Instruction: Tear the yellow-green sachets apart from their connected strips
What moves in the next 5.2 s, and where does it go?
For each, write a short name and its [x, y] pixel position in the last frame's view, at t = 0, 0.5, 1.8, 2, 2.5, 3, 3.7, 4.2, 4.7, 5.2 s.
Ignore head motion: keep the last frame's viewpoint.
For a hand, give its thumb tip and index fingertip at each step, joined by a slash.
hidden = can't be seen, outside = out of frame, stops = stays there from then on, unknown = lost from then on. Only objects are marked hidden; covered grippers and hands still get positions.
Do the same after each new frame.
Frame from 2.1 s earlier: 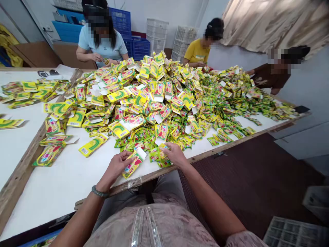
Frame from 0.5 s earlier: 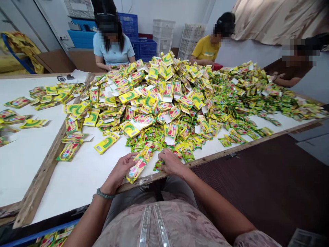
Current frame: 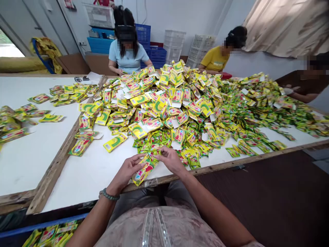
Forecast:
yellow snack carton: [143, 172] [141, 173] [31, 137] outside stops
yellow snack carton: [138, 130] [138, 130] [138, 130] [138, 130] [139, 132] [129, 154] [136, 169] [132, 168] [129, 168] [132, 167]
left hand: [146, 164]/[147, 155] [148, 166]/[149, 157] [98, 142]/[94, 139] [133, 151]/[132, 153] [143, 128]/[131, 124] [129, 147]/[136, 147] [141, 164]/[143, 158] [134, 160]/[134, 152] stops
right hand: [153, 155]/[157, 155] [154, 160]/[156, 159] [153, 155]/[152, 144] [149, 154]/[148, 150] [151, 153]/[152, 152] [150, 146]/[151, 146] [146, 154]/[143, 153] [147, 144]/[141, 140] [149, 139]/[149, 136] [150, 144]/[152, 143]

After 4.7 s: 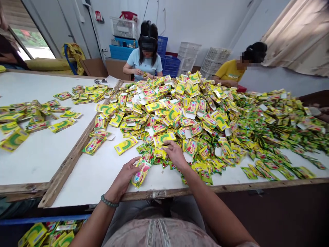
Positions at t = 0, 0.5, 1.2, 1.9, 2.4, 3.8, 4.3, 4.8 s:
yellow snack carton: [141, 173] [144, 173] [146, 175] [147, 174] [146, 173] hidden hidden hidden
yellow snack carton: [164, 138] [164, 138] [164, 138] [164, 138] [164, 138] [156, 150] [140, 164] [141, 172]
yellow-green sachet: [160, 152] [161, 151] [156, 157] hidden hidden hidden hidden hidden
left hand: [146, 164]/[144, 156] [149, 165]/[145, 156] [150, 169]/[151, 158] [152, 169]/[152, 162] [149, 161]/[149, 157] [144, 158]/[143, 154] [142, 159]/[140, 159] [144, 163]/[144, 161]
right hand: [164, 147]/[164, 143] [165, 152]/[166, 151] [156, 162]/[161, 164] [155, 161]/[154, 164] [148, 167]/[150, 163] [155, 153]/[153, 152] [158, 155]/[158, 150] [155, 154]/[158, 156]

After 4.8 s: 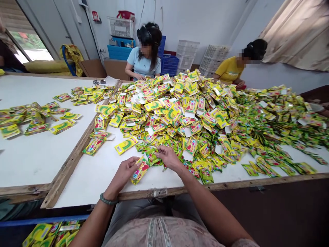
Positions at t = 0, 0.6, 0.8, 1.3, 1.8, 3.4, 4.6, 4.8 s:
yellow snack carton: [140, 171] [137, 172] [137, 170] [136, 171] [141, 172] [139, 176] [86, 126] [86, 126]
yellow snack carton: hidden hidden hidden hidden hidden hidden [183, 144] [157, 160]
yellow-green sachet: hidden hidden hidden [157, 146] [152, 159] hidden hidden hidden
right hand: [154, 153]/[157, 155] [151, 145]/[153, 150] [155, 144]/[157, 140] [159, 143]/[159, 145] [153, 153]/[151, 155] [151, 161]/[152, 163] [186, 153]/[182, 145] [163, 161]/[158, 158]

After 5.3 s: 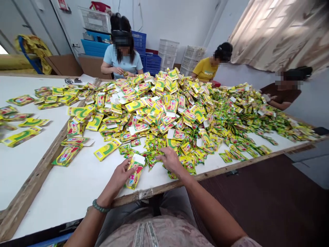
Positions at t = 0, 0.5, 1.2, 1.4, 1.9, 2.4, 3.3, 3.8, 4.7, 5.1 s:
yellow snack carton: [135, 173] [134, 179] [144, 174] [142, 173] [138, 178] [136, 178] [132, 177] [97, 165] [20, 137] [20, 137]
yellow snack carton: hidden hidden hidden hidden [175, 140] [175, 140] [175, 140] [175, 140] [127, 170] [121, 172]
yellow-green sachet: hidden hidden [183, 157] [179, 161] [149, 165] hidden hidden hidden hidden hidden
left hand: [139, 165]/[138, 159] [138, 168]/[137, 157] [149, 163]/[146, 156] [146, 163]/[144, 158] [141, 167]/[143, 162] [140, 168]/[143, 162] [139, 175]/[139, 166] unknown
right hand: [158, 155]/[159, 156] [143, 161]/[153, 163] [179, 158]/[185, 156] [177, 159]/[179, 157] [145, 158]/[144, 159] [142, 162]/[140, 160] [134, 165]/[132, 153] [167, 157]/[161, 145] [148, 144]/[149, 138] [146, 148]/[148, 144]

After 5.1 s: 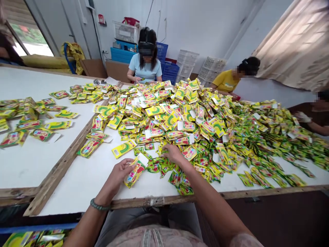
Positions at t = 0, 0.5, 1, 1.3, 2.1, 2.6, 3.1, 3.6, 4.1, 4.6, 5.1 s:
yellow snack carton: [135, 173] [129, 171] [132, 181] [136, 183] [143, 183] [140, 177] [138, 177] [137, 177] [140, 180] stops
yellow-green sachet: hidden hidden hidden hidden hidden hidden hidden [164, 155] [153, 161] [151, 163] hidden
left hand: [138, 164]/[136, 162] [133, 163]/[129, 160] [135, 172]/[133, 169] [139, 173]/[138, 172] [145, 173]/[145, 171] [142, 167]/[141, 162] [141, 167]/[140, 163] [141, 166]/[140, 163] [143, 170]/[143, 165] [146, 176]/[146, 167] [147, 176]/[148, 165]
right hand: [160, 154]/[163, 150] [154, 164]/[156, 163] [155, 181]/[152, 175] [159, 178]/[162, 176] [151, 168]/[154, 167] [167, 153]/[161, 148] [160, 152]/[157, 147] [164, 150]/[165, 151] [152, 162]/[154, 162] [150, 166]/[151, 164] [150, 168]/[150, 165]

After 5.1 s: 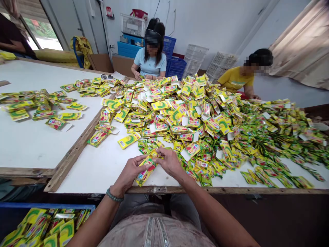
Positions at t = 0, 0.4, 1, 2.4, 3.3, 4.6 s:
yellow snack carton: [146, 171] [144, 172] [145, 174] [24, 123] stops
yellow snack carton: hidden hidden hidden [156, 137] [164, 147] [153, 146]
left hand: [151, 165]/[152, 156] [150, 163]/[149, 156] [152, 164]/[153, 157] [151, 142]/[147, 143] unknown
right hand: [154, 159]/[154, 157] [152, 160]/[152, 163] [150, 170]/[151, 170] [167, 145]/[163, 144] [169, 144]/[168, 141] [164, 133]/[163, 132]

